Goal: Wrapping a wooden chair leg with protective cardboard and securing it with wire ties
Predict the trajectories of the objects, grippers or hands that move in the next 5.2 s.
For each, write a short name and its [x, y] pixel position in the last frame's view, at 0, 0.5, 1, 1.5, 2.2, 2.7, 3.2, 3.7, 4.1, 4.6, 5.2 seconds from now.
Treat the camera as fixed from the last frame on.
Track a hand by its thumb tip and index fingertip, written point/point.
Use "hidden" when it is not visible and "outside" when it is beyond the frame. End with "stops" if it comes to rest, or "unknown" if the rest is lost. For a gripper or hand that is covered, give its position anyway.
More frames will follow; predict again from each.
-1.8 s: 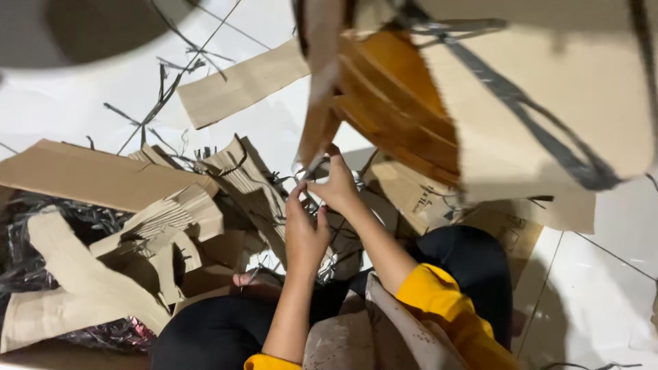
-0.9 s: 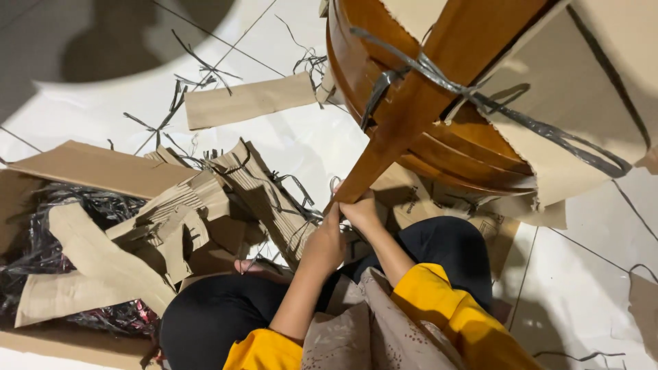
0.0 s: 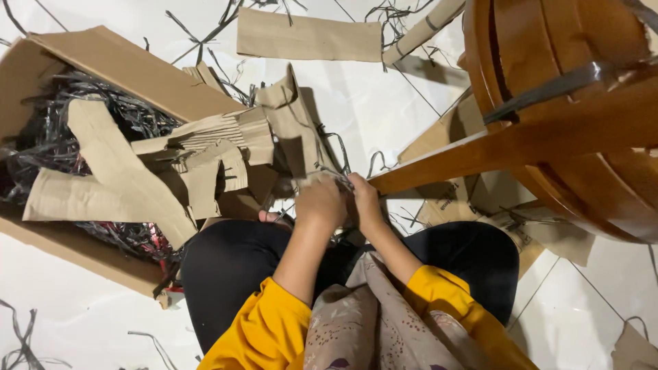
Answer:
tapered brown cardboard sheet: [294, 132] [312, 96] [339, 113] [453, 221] [445, 186] [416, 185] [430, 174] stops
dark gray plastic tie: hidden hidden hidden hidden hidden hidden hidden [341, 185] [378, 206] [409, 240] [426, 251]
left hand: [340, 197]/[321, 179] [332, 152]/[329, 149] [340, 159]/[345, 161] [390, 224]/[392, 216] [349, 235]/[354, 196] [337, 263]/[333, 247] [359, 274]/[354, 252] [363, 267]/[351, 264] [391, 248]/[365, 227] [402, 249]/[387, 271] [394, 215]/[389, 234]
right hand: [348, 181]/[344, 182] [354, 208]/[358, 214] [374, 217]/[375, 203] [384, 230]/[408, 186] [417, 196]/[420, 229] [409, 201]/[424, 186] [408, 207]/[440, 201] [322, 213]/[322, 195] [375, 214]/[375, 207] [414, 258]/[418, 237] [461, 276]/[456, 283]

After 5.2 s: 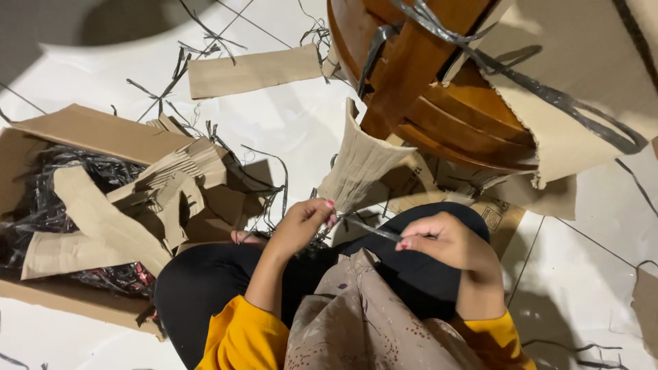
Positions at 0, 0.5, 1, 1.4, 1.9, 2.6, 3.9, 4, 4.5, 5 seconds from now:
tapered brown cardboard sheet: [360, 164] [370, 162] [371, 150] [371, 146] [371, 143] [372, 140] [360, 126] stops
dark gray plastic tie: [368, 227] [421, 170] [396, 155] [366, 139] [331, 121] [364, 163] [373, 156] [372, 155] [375, 164] [368, 155]
left hand: [335, 202]/[337, 221] [372, 185]/[345, 145] [379, 161]/[361, 124] [357, 124]/[378, 119] [360, 118]/[363, 112] [363, 147]/[362, 148] [373, 168]/[378, 169] [366, 167]/[371, 172] [368, 166]/[369, 171] [349, 135]/[363, 150]
right hand: [399, 241]/[397, 249] [419, 178]/[421, 174] [401, 153]/[401, 147] [353, 153]/[383, 130] [356, 147]/[386, 122] [373, 164]/[389, 167] [378, 166]/[375, 154] [376, 165]/[374, 150] [381, 169]/[399, 154] [383, 191]/[371, 205]

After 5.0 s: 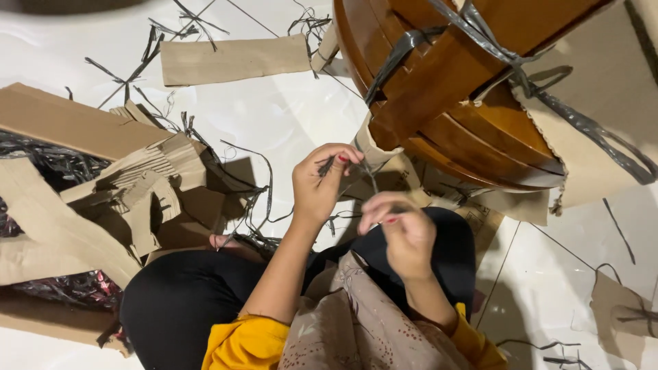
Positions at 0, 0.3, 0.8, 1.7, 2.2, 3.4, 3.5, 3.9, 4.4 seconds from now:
dark gray plastic tie: [366, 171] [354, 163] [361, 161] [385, 176] [376, 172] [360, 155] [363, 157] [363, 163] [367, 166]
left hand: [347, 148]/[360, 164] [330, 138]/[345, 156] [325, 140]/[338, 148] [379, 165]/[382, 166] [376, 175]/[373, 172] [358, 166]/[349, 148] [363, 169]/[342, 140] [365, 177]/[341, 145] [363, 172]/[322, 163]
right hand: [382, 211]/[367, 223] [379, 195]/[375, 195] [388, 163]/[380, 175] [386, 209]/[372, 218] [368, 174]/[377, 160] [380, 160]/[369, 163] [381, 160]/[370, 162] [373, 171]/[368, 172] [385, 168]/[385, 169]

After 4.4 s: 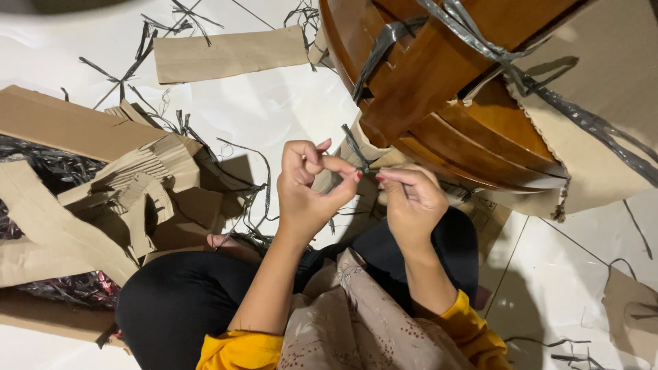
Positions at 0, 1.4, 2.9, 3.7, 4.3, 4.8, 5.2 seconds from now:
dark gray plastic tie: hidden [294, 197] [343, 187] [318, 176] [333, 186] [342, 209] [347, 193]
left hand: [360, 174]/[317, 166] [327, 285]/[323, 278] [321, 198]/[327, 195] [299, 149]/[310, 152] [340, 193]/[339, 200] [342, 225]/[340, 228] [336, 193]/[340, 187]
right hand: [384, 169]/[384, 170] [276, 228]/[280, 222] [383, 176]/[376, 185] [374, 177]/[373, 180] [363, 191]/[362, 185] [340, 203]/[343, 201] [355, 197]/[355, 197]

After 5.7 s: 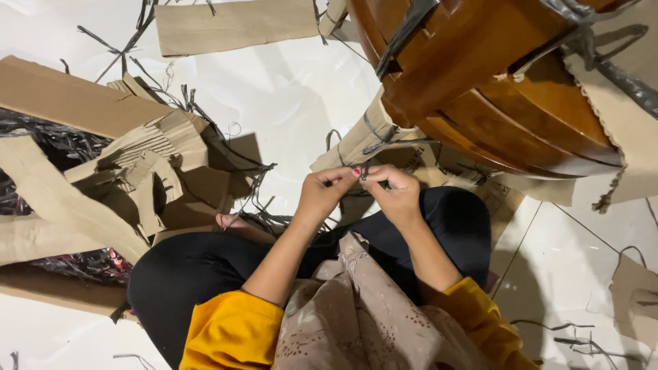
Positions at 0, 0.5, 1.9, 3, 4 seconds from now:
dark gray plastic tie: [362, 173] [347, 169] [369, 172] [362, 169] [358, 164]
left hand: [363, 174]/[360, 171] [337, 168]/[342, 170] [364, 172]/[361, 163] [367, 172]/[361, 163] [359, 170]/[354, 167]
right hand: [363, 179]/[365, 180] [358, 186]/[357, 180] [385, 182]/[371, 183] [369, 170]/[368, 162] [362, 169]/[365, 162]

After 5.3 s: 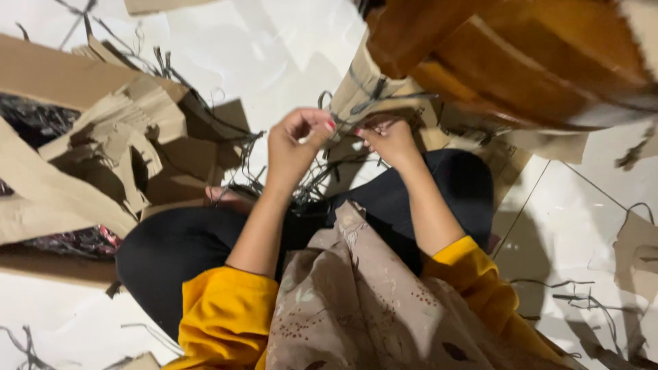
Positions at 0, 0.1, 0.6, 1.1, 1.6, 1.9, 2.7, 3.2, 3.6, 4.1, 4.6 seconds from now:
dark gray plastic tie: hidden hidden [303, 171] [319, 160] [319, 156] [321, 153] [319, 127] [334, 161] [336, 162] [338, 158] [334, 154]
left hand: [338, 125]/[330, 114] [318, 130]/[311, 108] [296, 179]/[299, 173] [302, 157]/[304, 160] [296, 163]/[287, 167] [306, 145]/[295, 137] [312, 129]/[312, 116] [324, 158]/[325, 154] [340, 158]/[339, 152] [336, 156]/[334, 147] [336, 160]/[335, 153]
right hand: [358, 131]/[362, 138] [354, 157]/[356, 158] [314, 186]/[314, 182] [334, 163]/[331, 169] [400, 130]/[395, 130] [394, 109]/[391, 102] [358, 110]/[359, 107] [359, 157]/[352, 156] [327, 186]/[326, 189] [337, 172]/[340, 160] [339, 154]/[337, 143]

